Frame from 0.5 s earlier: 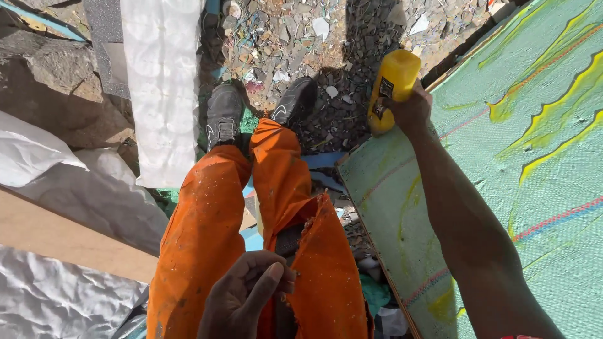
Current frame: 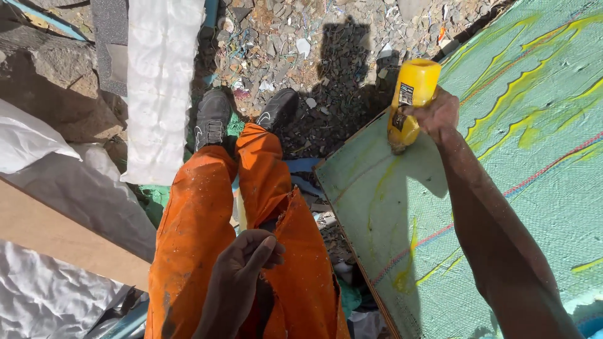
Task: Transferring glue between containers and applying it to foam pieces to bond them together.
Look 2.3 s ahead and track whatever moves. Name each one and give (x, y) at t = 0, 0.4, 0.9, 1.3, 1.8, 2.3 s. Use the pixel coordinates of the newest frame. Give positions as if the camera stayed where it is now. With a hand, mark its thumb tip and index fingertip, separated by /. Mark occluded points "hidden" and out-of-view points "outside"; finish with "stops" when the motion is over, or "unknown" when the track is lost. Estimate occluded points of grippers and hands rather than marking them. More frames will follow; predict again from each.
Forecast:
yellow glue bottle: (412, 104) (399, 127) (390, 164) (334, 130) (322, 174) (316, 174)
left hand: (269, 240)/(279, 247) (261, 241)/(271, 246) (262, 240)/(272, 243) (262, 241)/(271, 247) (247, 249)/(255, 256) (244, 259)/(254, 263)
right hand: (425, 91)/(424, 88) (393, 138)/(401, 120) (387, 171)/(394, 157) (327, 143)/(339, 128) (318, 185)/(329, 160) (310, 179)/(321, 159)

